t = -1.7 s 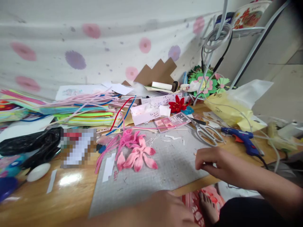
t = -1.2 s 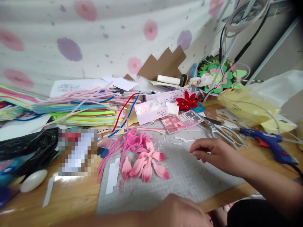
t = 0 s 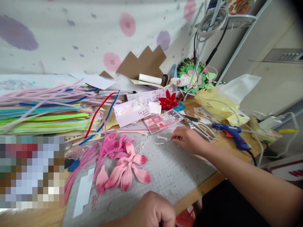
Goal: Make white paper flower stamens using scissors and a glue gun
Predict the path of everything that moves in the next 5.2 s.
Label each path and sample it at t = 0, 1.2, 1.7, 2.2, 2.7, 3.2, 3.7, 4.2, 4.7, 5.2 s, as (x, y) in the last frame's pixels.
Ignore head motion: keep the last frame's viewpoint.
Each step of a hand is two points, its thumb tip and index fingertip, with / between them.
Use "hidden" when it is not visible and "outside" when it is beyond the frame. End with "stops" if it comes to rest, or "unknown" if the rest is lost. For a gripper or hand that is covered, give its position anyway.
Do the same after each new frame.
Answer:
thin rolled white paper stamen: hidden (163, 163) (163, 162) (160, 157) (157, 158) (160, 160) (154, 154) (158, 153) (162, 146) (160, 159)
left hand: outside (157, 165)/(156, 177) (157, 164)/(154, 177) (153, 160)/(153, 172) (153, 161)/(152, 173) (153, 163)/(152, 173) (149, 159)/(147, 170) (151, 161)/(148, 171) (150, 160)/(149, 170) (155, 164)/(152, 173)
right hand: (174, 139)/(172, 141) (167, 171)/(163, 167) (173, 155)/(173, 158) (185, 129)/(180, 125) (159, 162)/(163, 167) (164, 162)/(167, 166) (154, 156)/(157, 159) (156, 151)/(160, 153) (161, 143)/(165, 146) (154, 161)/(161, 160)

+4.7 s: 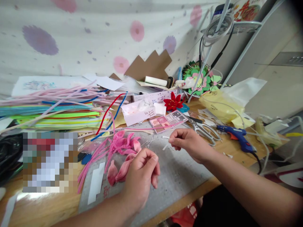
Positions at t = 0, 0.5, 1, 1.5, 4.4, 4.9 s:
thin rolled white paper stamen: (166, 146) (164, 159) (163, 157) (165, 162) (163, 158) (163, 158)
left hand: (157, 156)/(156, 165) (162, 160)/(159, 168) (161, 160)/(160, 171) (163, 161)/(162, 171) unknown
right hand: (168, 141)/(171, 144) (162, 155)/(168, 156) (167, 138)/(164, 139) (165, 162)/(169, 163) unknown

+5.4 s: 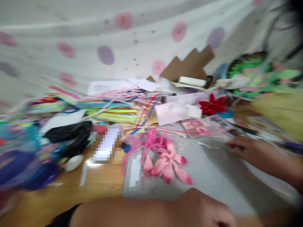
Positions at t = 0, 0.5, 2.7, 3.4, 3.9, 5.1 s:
left hand: (211, 226)/outside (200, 211)/outside outside (161, 158)/(166, 160) unknown

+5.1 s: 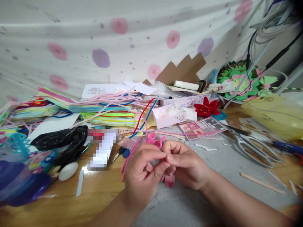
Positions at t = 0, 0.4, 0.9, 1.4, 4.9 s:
left hand: (167, 161)/(167, 157) (166, 160)/(169, 158) (165, 156)/(169, 157) (166, 159)/(172, 166) (175, 171)/(161, 181)
right hand: (165, 157)/(170, 160) (178, 145)/(181, 160) (170, 157)/(170, 153) (173, 162)/(165, 165) (194, 136)/(186, 133)

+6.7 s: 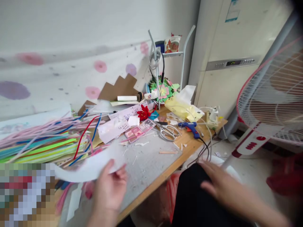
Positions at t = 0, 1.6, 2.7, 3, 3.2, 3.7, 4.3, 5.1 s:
large metal scissors: (167, 131) (157, 161) (158, 163) (157, 161) (156, 159) (154, 159) (158, 158) (169, 154)
white paper sheet: (92, 168) (94, 167) (94, 167) (96, 166) (95, 169) (99, 166) (110, 163) (100, 119)
narrow white paper strip: hidden hidden hidden hidden hidden hidden (150, 138) (143, 149)
left hand: (118, 155)/(116, 152) (124, 141)/(123, 136) (124, 143)/(120, 135) (120, 143)/(121, 136) (121, 144)/(119, 137) (124, 145)/(122, 138) (136, 146)/(137, 141) (117, 124)/(119, 124)

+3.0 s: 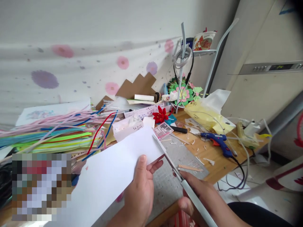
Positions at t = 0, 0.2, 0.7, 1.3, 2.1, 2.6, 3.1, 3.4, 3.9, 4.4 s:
large metal scissors: (184, 182) (182, 179) (179, 179) (185, 179) (202, 176) (201, 158) (184, 132) (179, 128) (184, 129) (184, 129)
white paper sheet: (113, 173) (111, 177) (115, 174) (126, 171) (118, 118) (132, 116) (143, 115) stops
narrow white paper strip: hidden hidden hidden (170, 148) (161, 158) (161, 158) (161, 158) (161, 158) (161, 158) (158, 168)
left hand: (144, 152)/(142, 142) (144, 154)/(141, 143) (147, 154)/(143, 144) (158, 158)/(158, 150) (137, 126)/(138, 126) unknown
right hand: (178, 201)/(172, 179) (177, 203)/(171, 173) (173, 195)/(168, 174) (179, 187)/(172, 178) (197, 174)/(190, 178) (195, 158)/(188, 159) (183, 129)/(185, 126) (180, 128)/(180, 125) (156, 151)/(153, 148) (158, 151)/(159, 153)

